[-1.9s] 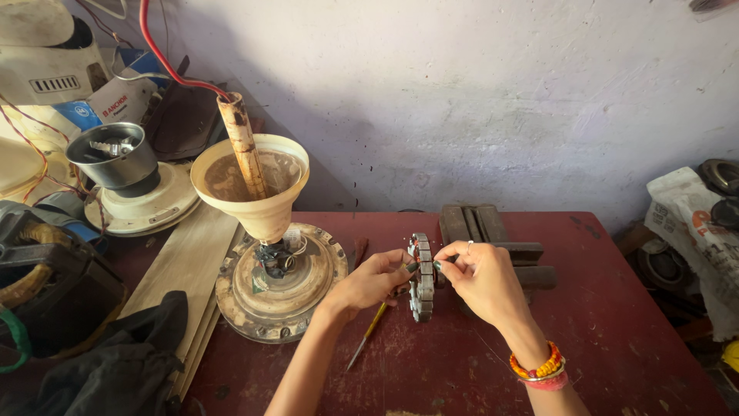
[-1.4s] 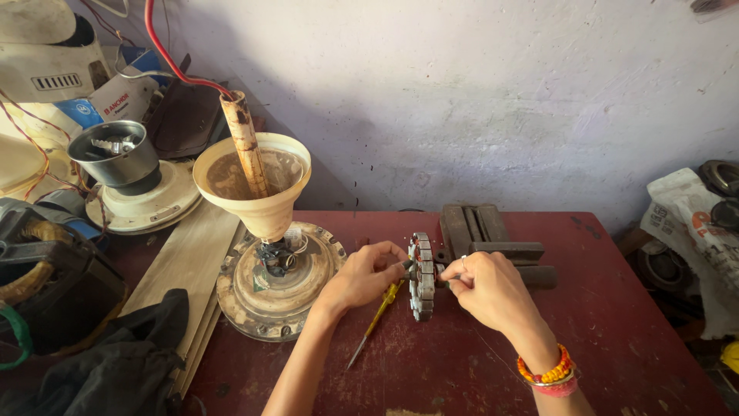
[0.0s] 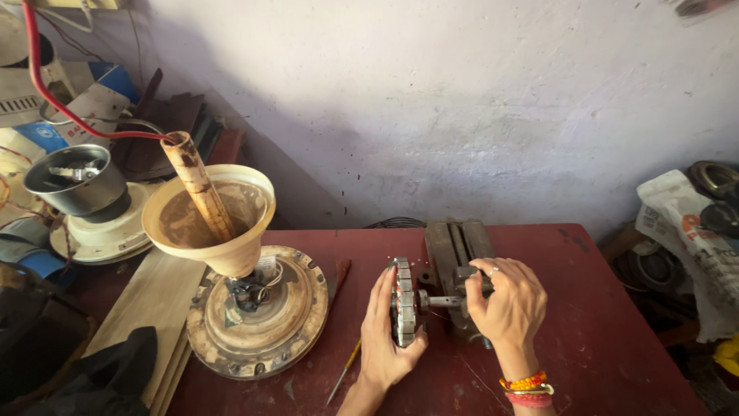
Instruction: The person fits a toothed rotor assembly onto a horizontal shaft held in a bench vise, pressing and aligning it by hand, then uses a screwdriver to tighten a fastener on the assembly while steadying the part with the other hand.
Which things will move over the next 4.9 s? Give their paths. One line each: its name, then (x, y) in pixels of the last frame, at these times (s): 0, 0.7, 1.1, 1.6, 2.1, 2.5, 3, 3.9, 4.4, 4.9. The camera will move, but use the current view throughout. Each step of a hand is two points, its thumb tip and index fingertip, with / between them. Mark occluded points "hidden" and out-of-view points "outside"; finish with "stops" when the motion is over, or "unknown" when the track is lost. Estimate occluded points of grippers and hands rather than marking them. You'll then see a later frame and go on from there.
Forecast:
left hand: (419, 331)/(389, 266) (422, 330)/(393, 264) (419, 330)/(389, 265) (420, 322)/(392, 258) (420, 326)/(419, 249) (406, 329)/(422, 281) (421, 341)/(418, 321) (390, 311)/(385, 324) (395, 322)/(384, 323) (397, 325)/(401, 317)
right hand: (479, 272)/(478, 263) (483, 271)/(481, 262) (480, 270)/(479, 261) (478, 260)/(478, 253) (446, 304)/(437, 279) (438, 336)/(426, 332) (504, 346)/(491, 330) (494, 298)/(488, 299) (432, 290)/(421, 274) (423, 311)/(415, 302)

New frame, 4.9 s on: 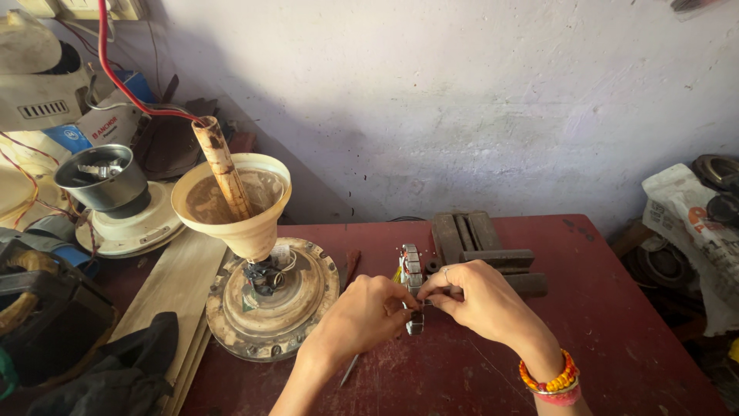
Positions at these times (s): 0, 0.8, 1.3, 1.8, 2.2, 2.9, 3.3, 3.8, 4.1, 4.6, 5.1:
left hand: (406, 314)/(410, 308) (395, 301)/(401, 289) (391, 286)/(395, 271) (396, 278)/(395, 268) (393, 271)/(396, 265) (396, 279)/(396, 277) (396, 277)/(396, 266) (416, 336)/(430, 314) (416, 331)/(414, 316) (391, 325)/(393, 319) (382, 296)/(378, 292)
right hand: (431, 301)/(423, 293) (441, 301)/(428, 291) (444, 258)/(438, 253) (448, 277)/(445, 275) (457, 287)/(453, 284) (464, 301)/(458, 299) (439, 334)/(436, 333) (450, 325)/(442, 318) (447, 310)/(442, 302) (456, 321)/(448, 311) (485, 310)/(476, 304)

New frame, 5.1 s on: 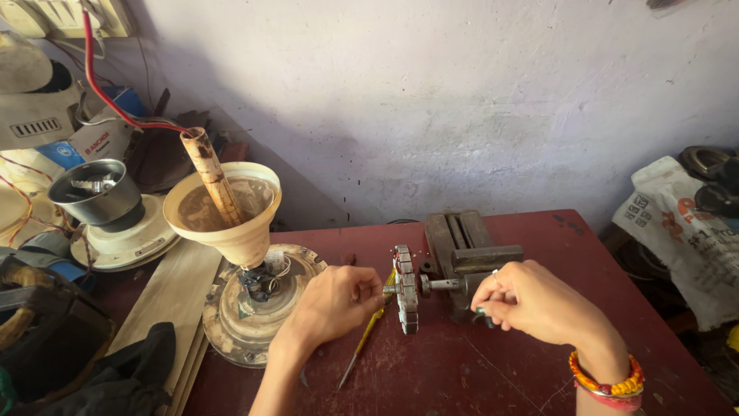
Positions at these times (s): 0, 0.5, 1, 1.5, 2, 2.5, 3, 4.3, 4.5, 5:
left hand: (379, 299)/(374, 294) (387, 277)/(380, 276) (390, 283)/(386, 275) (389, 299)/(417, 279) (406, 337)/(412, 319) (395, 300)/(394, 296) (382, 275)/(383, 271) (387, 323)/(396, 312) (395, 311)/(393, 305) (382, 287)/(384, 277)
right hand: (481, 308)/(472, 302) (476, 269)/(465, 262) (496, 283)/(483, 269) (486, 327)/(460, 335) (483, 329)/(485, 332) (509, 304)/(498, 303) (457, 269)/(441, 258) (478, 319)/(456, 307) (489, 312)/(477, 304) (473, 281)/(460, 274)

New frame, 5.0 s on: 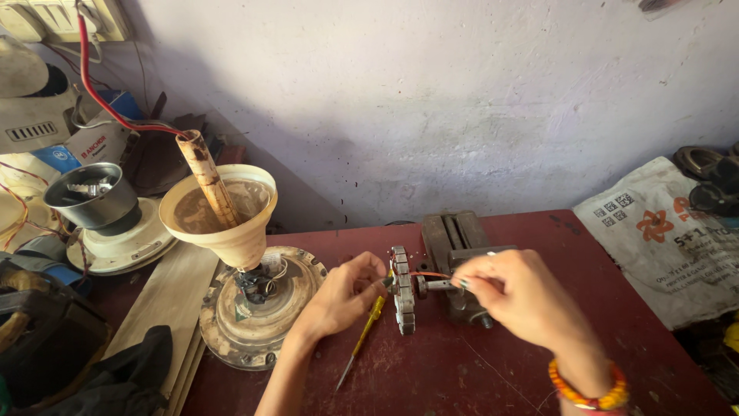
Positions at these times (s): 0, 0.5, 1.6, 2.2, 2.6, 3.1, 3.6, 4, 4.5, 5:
left hand: (380, 289)/(382, 278) (376, 280)/(371, 272) (411, 341)/(425, 313) (398, 324)/(412, 320) (381, 307)/(392, 300) (382, 286)/(385, 281) (386, 284)/(386, 280) (382, 286)/(387, 255) (409, 314)/(414, 264) (375, 306)/(367, 297)
right hand: (470, 282)/(457, 275) (468, 272)/(447, 265) (463, 314)/(442, 298) (467, 318)/(448, 304) (487, 326)/(456, 312) (465, 280)/(454, 281) (472, 283)/(448, 275) (484, 294)/(458, 296) (453, 322)/(433, 325) (459, 296)/(450, 288)

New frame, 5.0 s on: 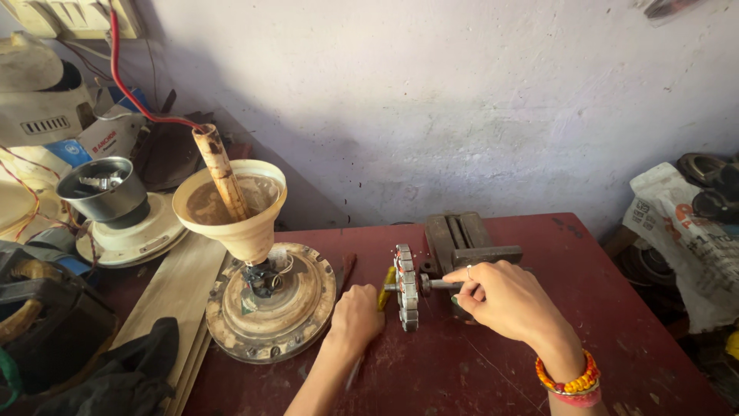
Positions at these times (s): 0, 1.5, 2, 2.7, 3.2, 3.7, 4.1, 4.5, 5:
yellow-handled screwdriver: (371, 327) (479, 226) (473, 230) (461, 232) (461, 230) (442, 210) (355, 291) (339, 359) (339, 359)
left hand: (376, 305)/(369, 296) (396, 292)/(405, 284) (399, 294)/(403, 292) (393, 298)/(402, 299) (396, 307)/(401, 289) (410, 276)/(400, 236) (365, 276)/(353, 258) (388, 289)/(393, 259) (412, 312)/(400, 268)
right hand: (461, 296)/(452, 288) (435, 267)/(432, 267) (433, 267)/(428, 268) (430, 268)/(426, 270) (429, 268)/(427, 268) (425, 269)/(424, 267) (435, 292)/(429, 276) (438, 321)/(433, 302) (433, 316)/(427, 288)

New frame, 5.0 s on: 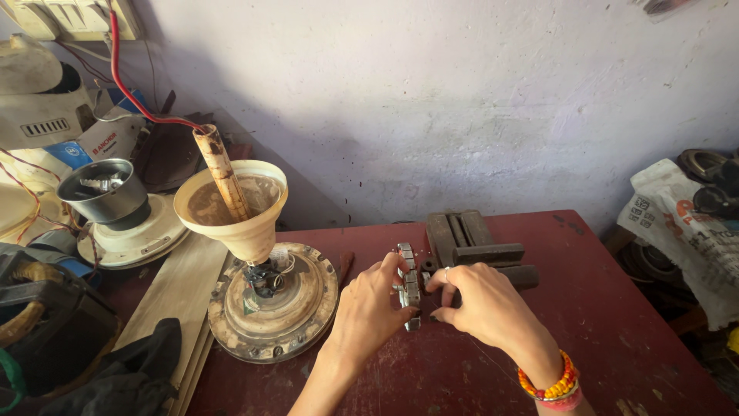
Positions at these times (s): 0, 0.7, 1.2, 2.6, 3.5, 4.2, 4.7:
left hand: (414, 311)/(401, 267) (416, 310)/(404, 268) (409, 297)/(404, 267) (390, 284)/(385, 270) (386, 281)/(386, 273) (412, 345)/(429, 306) (392, 330)/(411, 303)
right hand: (435, 315)/(429, 286) (433, 307)/(422, 298) (415, 291)/(409, 281) (432, 266)/(427, 258) (440, 283)/(431, 274) (457, 319)/(437, 313) (476, 315)/(463, 307)

